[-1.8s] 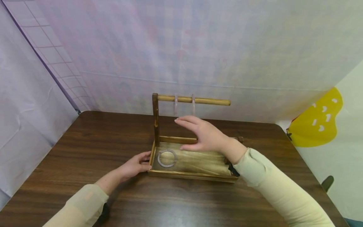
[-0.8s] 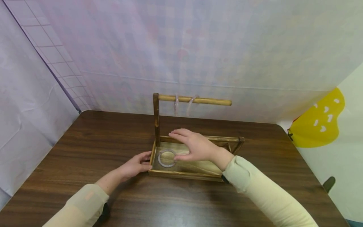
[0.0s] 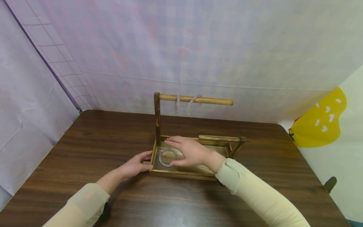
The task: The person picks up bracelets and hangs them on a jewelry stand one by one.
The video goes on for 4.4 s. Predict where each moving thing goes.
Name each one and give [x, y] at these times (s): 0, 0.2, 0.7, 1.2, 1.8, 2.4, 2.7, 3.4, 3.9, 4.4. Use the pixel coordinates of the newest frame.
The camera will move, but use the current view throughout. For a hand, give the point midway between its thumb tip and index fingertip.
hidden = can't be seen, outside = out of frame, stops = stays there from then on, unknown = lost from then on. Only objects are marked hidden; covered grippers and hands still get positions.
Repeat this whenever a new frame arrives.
translucent whitish bangle: [168, 158] [168, 158] [168, 158] [168, 158] [169, 158] [169, 158] [168, 158] [171, 155] [174, 155] [175, 153]
right hand: [173, 151] [173, 152] [170, 157] [169, 158] [170, 157] [172, 157] [172, 156] [176, 152] [181, 153] [180, 152]

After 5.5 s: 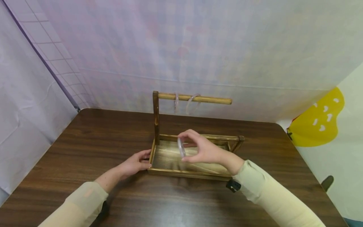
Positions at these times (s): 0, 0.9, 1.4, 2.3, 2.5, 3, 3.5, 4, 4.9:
translucent whitish bangle: [181, 148] [196, 139] [205, 134] [219, 126] [222, 126] [229, 121] [233, 116] [233, 112] [232, 103]
right hand: [185, 148] [199, 137] [208, 132] [223, 124] [225, 122] [232, 117] [236, 114] [236, 108] [235, 100]

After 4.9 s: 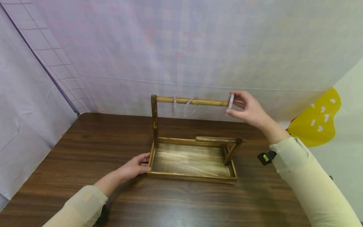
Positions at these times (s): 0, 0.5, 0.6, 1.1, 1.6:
translucent whitish bangle: [230, 105] [227, 103] [226, 103] [221, 102] [216, 101]
right hand: [233, 102] [229, 101] [228, 101] [224, 100] [219, 100]

